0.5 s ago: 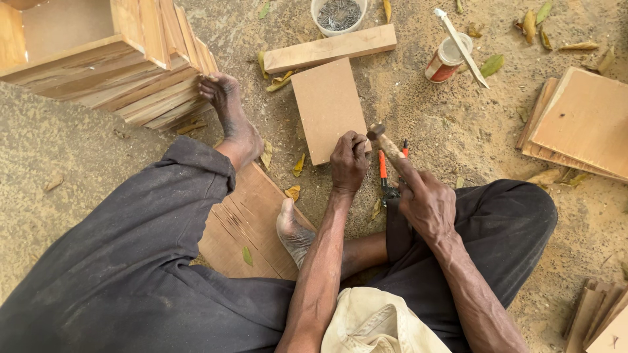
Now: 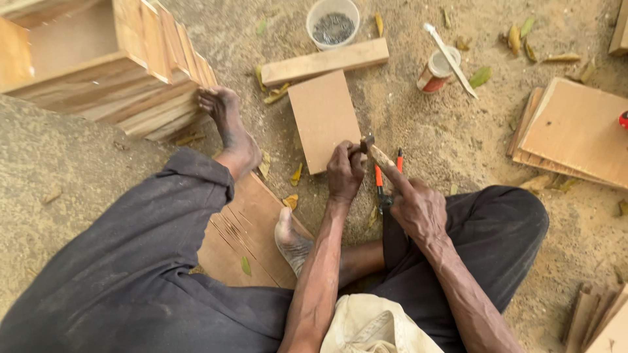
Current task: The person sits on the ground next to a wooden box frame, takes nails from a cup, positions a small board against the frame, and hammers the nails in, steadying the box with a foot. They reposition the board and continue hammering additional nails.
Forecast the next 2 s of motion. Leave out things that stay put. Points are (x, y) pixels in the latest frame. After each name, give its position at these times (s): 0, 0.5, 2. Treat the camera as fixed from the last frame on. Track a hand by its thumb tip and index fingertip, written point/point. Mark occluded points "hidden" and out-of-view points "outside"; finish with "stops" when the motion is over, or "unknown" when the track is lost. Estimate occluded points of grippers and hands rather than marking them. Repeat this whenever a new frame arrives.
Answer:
left hand: (358, 149)/(355, 147) (356, 163)/(352, 147) (351, 158)/(353, 144)

